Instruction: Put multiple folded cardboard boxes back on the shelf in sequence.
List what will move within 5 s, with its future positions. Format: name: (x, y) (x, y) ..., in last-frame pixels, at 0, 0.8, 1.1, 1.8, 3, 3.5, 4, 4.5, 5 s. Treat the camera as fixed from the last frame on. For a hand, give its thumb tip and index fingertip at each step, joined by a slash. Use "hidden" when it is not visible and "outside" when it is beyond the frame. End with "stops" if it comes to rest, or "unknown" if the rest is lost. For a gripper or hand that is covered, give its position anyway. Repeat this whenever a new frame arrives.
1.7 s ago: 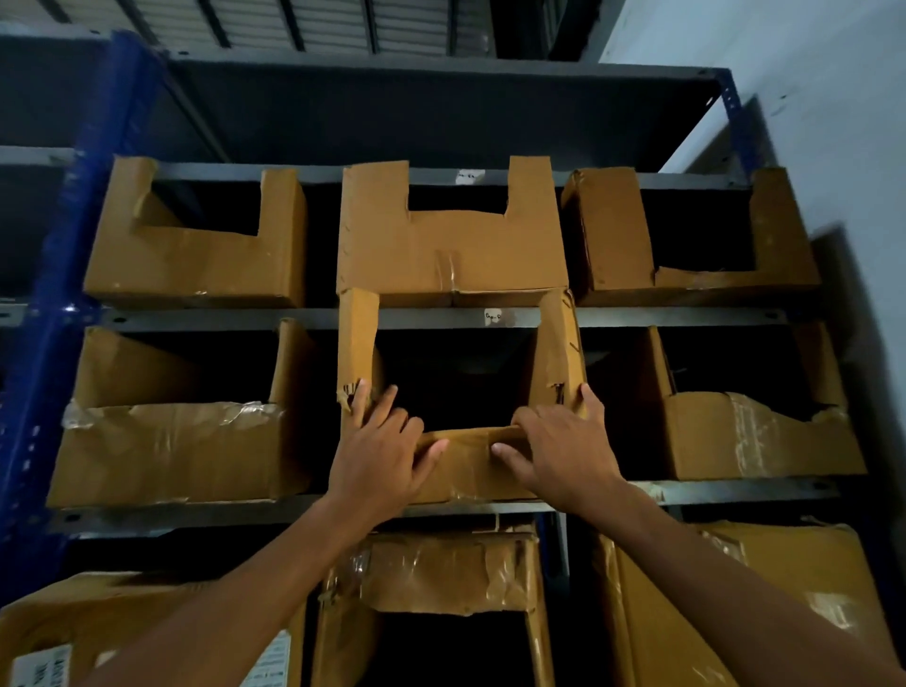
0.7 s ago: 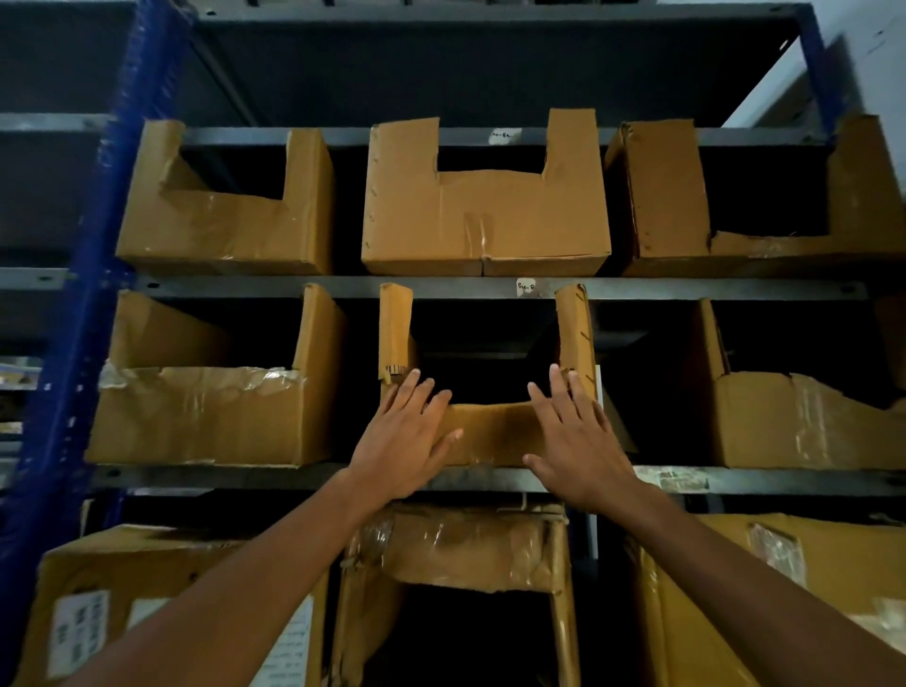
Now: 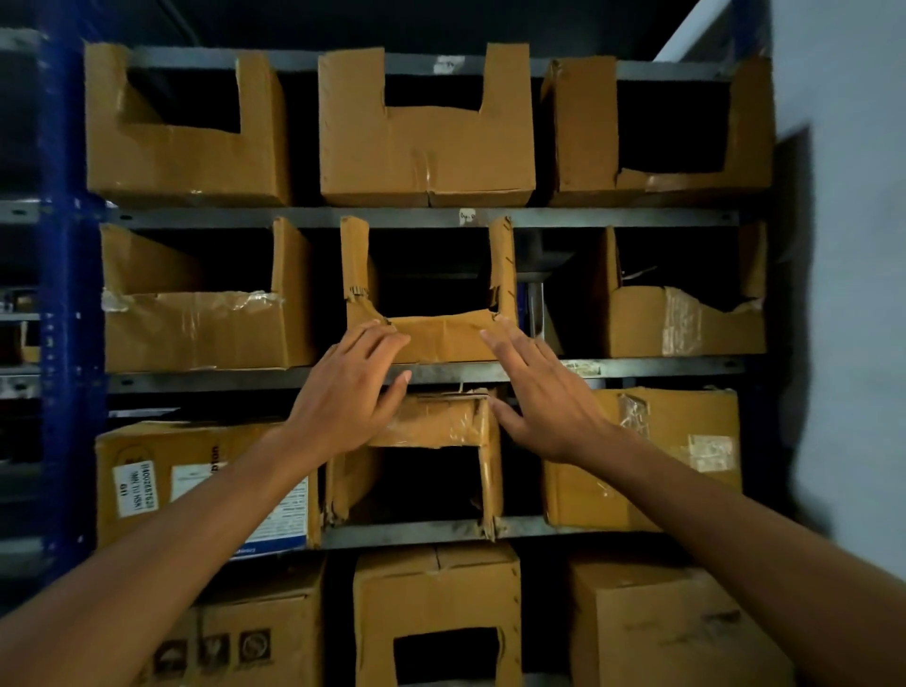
yellow cardboard box with brown tape and barcode sticker: (651, 456) (651, 456) (651, 456) (648, 468) (779, 573) outside hidden hidden hidden
left hand: (406, 371)/(404, 336) (717, 426)/(689, 403) (682, 434)/(663, 412) (634, 387)/(619, 407) (779, 450)/(742, 510) outside unknown
right hand: (485, 397)/(483, 324) (820, 464)/(793, 405) (788, 464)/(762, 417) (685, 402)/(691, 411) (855, 461)/outside outside unknown

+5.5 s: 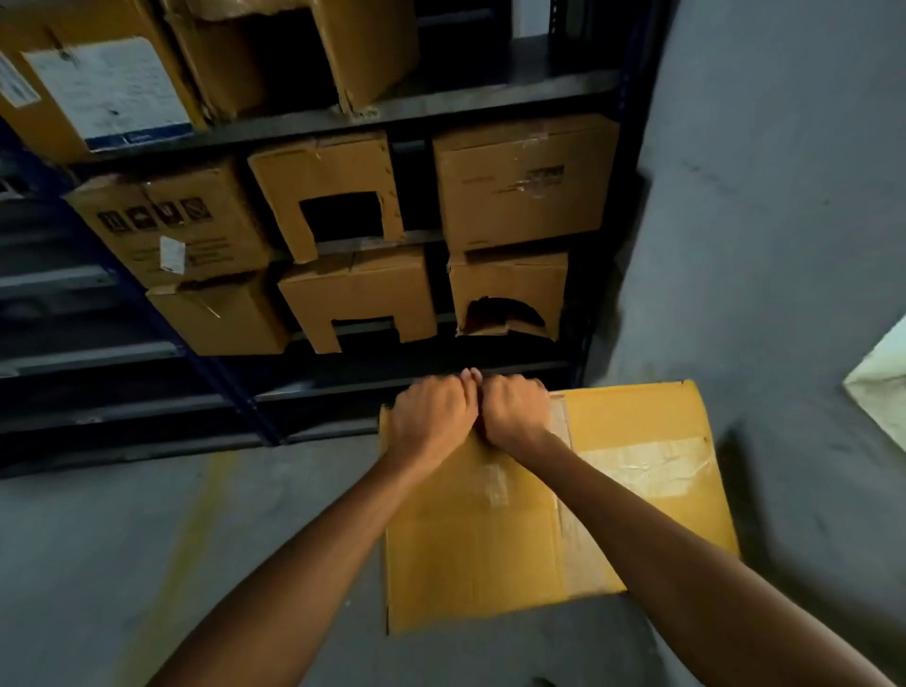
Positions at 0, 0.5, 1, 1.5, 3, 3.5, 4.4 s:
yellow cardboard box with brown tape and barcode sticker: (545, 503) (472, 505) (416, 538) (374, 530) (379, 503) (390, 485) (433, 239)
left hand: (473, 369)/(457, 412) (396, 370)/(375, 413) (405, 420)/(400, 465) (360, 403)/(348, 439) (281, 448)/(281, 414) (292, 419)/(306, 413) (252, 116)/(262, 130)
right hand: (475, 369)/(485, 394) (482, 396)/(519, 422) (415, 435)/(446, 454) (422, 458)/(442, 477) (471, 461)/(515, 451) (498, 452)/(488, 464) (644, 151)/(621, 200)

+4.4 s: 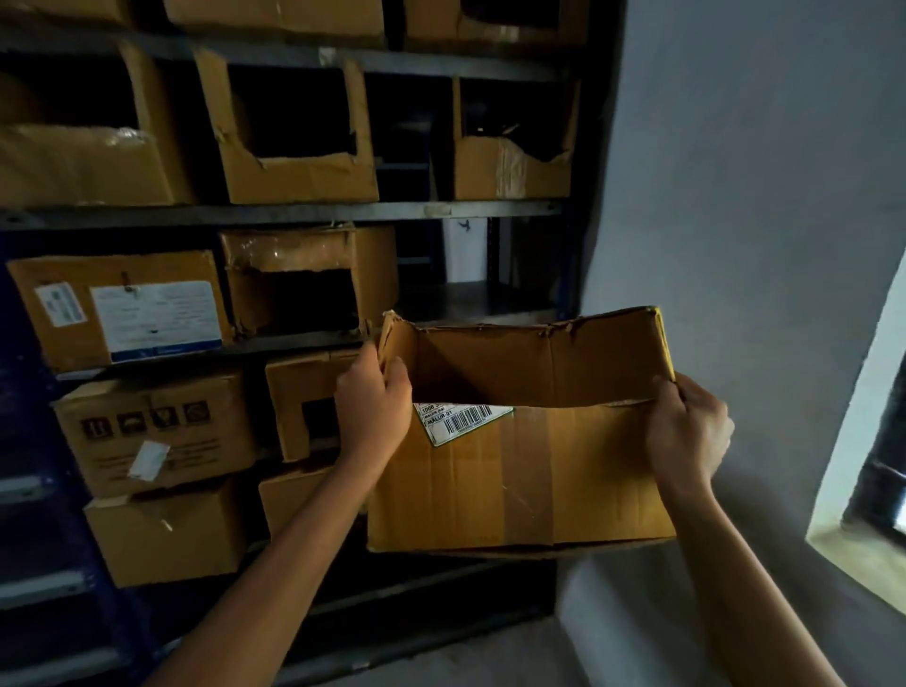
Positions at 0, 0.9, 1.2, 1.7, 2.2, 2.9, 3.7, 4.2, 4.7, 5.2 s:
yellow cardboard box with brown tape and barcode sticker: (524, 439) (568, 323) (554, 313) (519, 302) (510, 291) (494, 284) stops
left hand: (393, 356)/(402, 365) (482, 253)/(470, 231) (477, 257)/(465, 239) (461, 265)/(453, 250) (475, 268)/(467, 249) (469, 269)/(462, 263) (478, 254)/(468, 237) (452, 251)/(437, 231) (391, 278)/(370, 254) (176, 291)/(148, 260)
right hand: (671, 383)/(661, 411) (700, 274)/(685, 286) (668, 275)/(652, 288) (603, 275)/(595, 283) (532, 279)/(538, 266) (517, 265)/(523, 261) (522, 262)/(519, 254) (512, 237)/(502, 238) (471, 267)/(454, 275) (282, 281)/(271, 287)

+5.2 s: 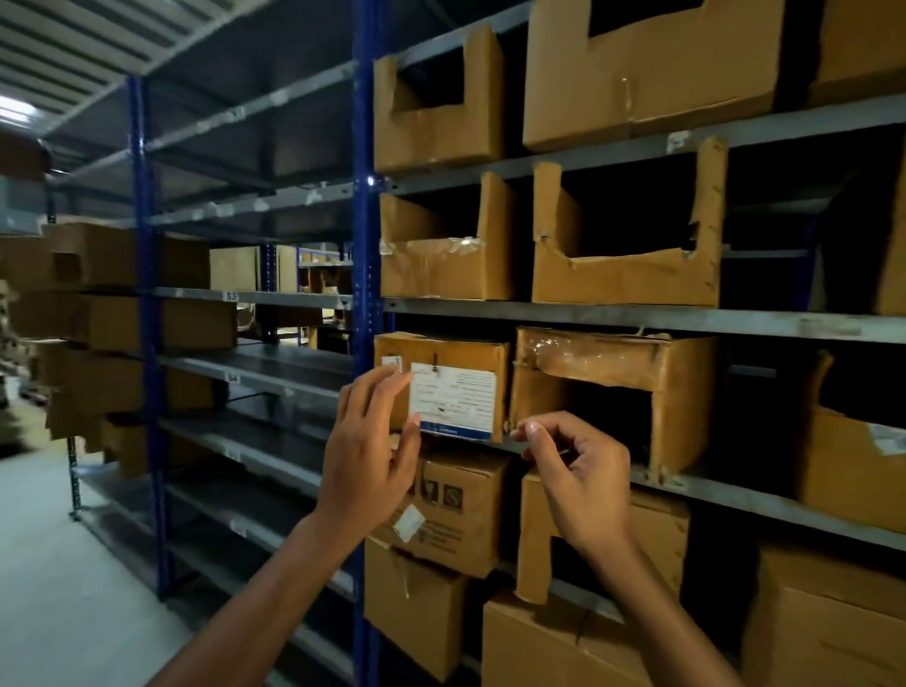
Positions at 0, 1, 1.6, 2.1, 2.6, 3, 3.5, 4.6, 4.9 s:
Crompton printed cardboard box with white labels: (440, 385) (440, 385) (452, 392) (452, 387) (437, 396) (426, 408) (364, 412) outside outside
left hand: (417, 414)/(408, 373) (383, 390)/(378, 367) (404, 397)/(374, 359) (400, 401)/(372, 364) (385, 443)/(372, 387) (367, 456)/(353, 402) (251, 461)/(239, 416) (153, 623)/(177, 584) outside
right hand: (532, 425)/(517, 430) (447, 400)/(448, 396) (460, 388)/(491, 365) (446, 407)/(480, 383) (412, 432)/(454, 391) (414, 484)/(440, 419) (328, 499)/(364, 441) outside outside

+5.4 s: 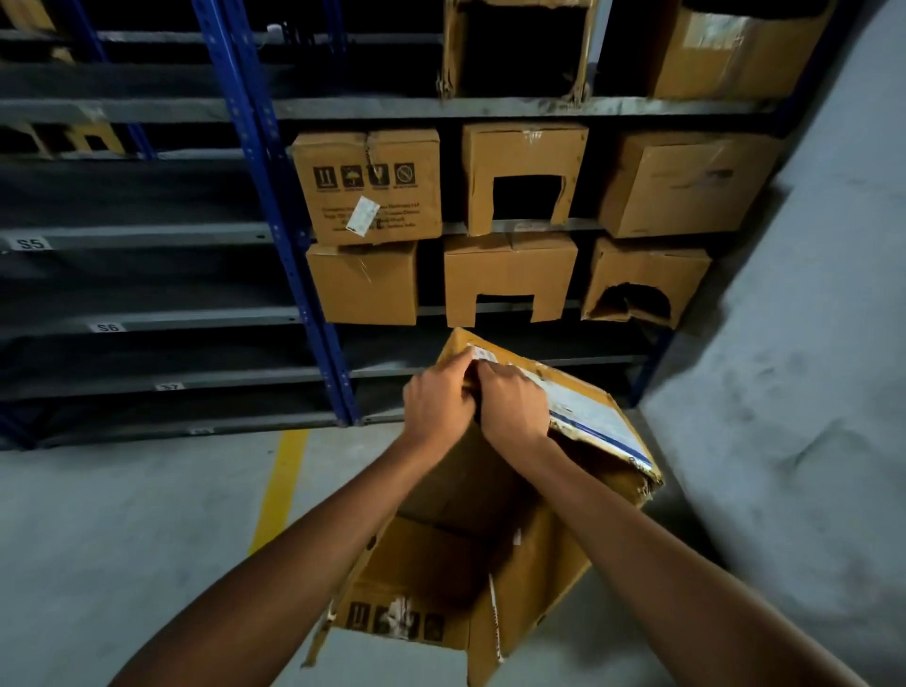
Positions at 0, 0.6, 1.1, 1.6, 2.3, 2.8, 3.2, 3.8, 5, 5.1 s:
Crompton printed cardboard box with white labels: (481, 503) (415, 532) (397, 556) (363, 537) (357, 493) (351, 506) (380, 536) (396, 572) (411, 511) (405, 503)
left hand: (463, 383)/(471, 343) (406, 423)/(424, 408) (370, 427)/(371, 426) (377, 441)/(387, 431) (319, 403)/(322, 414) (381, 449)/(384, 444) (338, 445)/(338, 450) (404, 487)/(384, 446) (305, 441)/(316, 442) (296, 432)/(309, 434)
right hand: (481, 388)/(476, 364) (434, 411)/(414, 394) (382, 439)/(374, 435) (393, 451)/(394, 426) (438, 478)/(433, 415) (391, 461)/(389, 455) (414, 467)/(428, 452) (377, 443)/(381, 453) (502, 458)/(505, 465) (502, 445)/(504, 452)

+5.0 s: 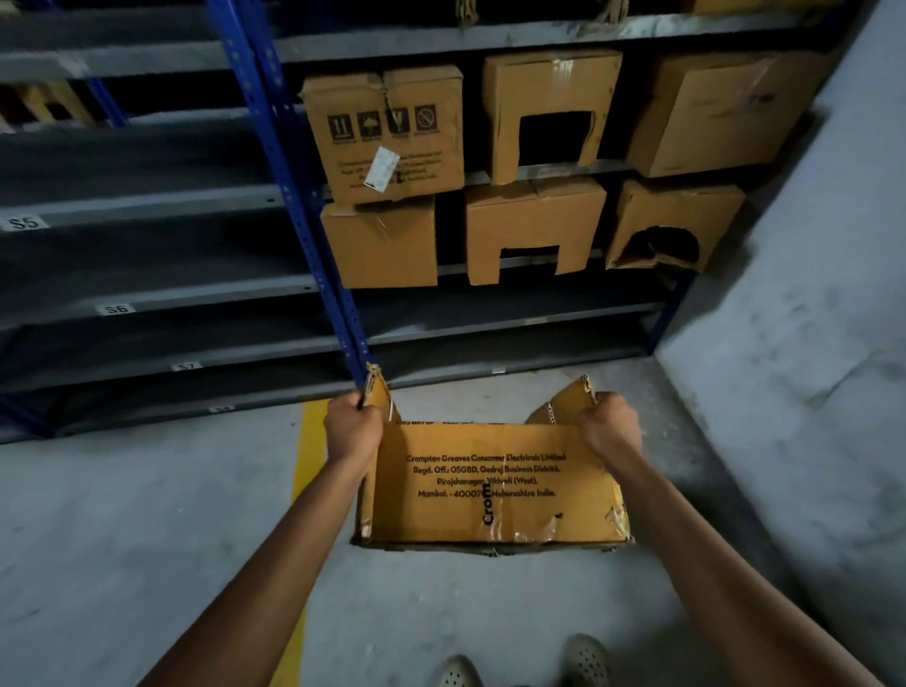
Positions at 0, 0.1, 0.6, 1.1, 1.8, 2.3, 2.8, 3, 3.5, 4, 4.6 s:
Crompton printed cardboard box with white labels: (493, 467) (486, 460) (451, 334) (406, 112) outside outside outside outside outside stops
left hand: (374, 406)/(388, 406) (366, 398)/(381, 398) (312, 254)/(326, 261) outside outside outside outside outside outside outside outside
right hand: (577, 409)/(582, 416) (577, 395)/(579, 403) (575, 261)/(567, 271) outside/(600, 7) outside outside outside outside outside outside outside

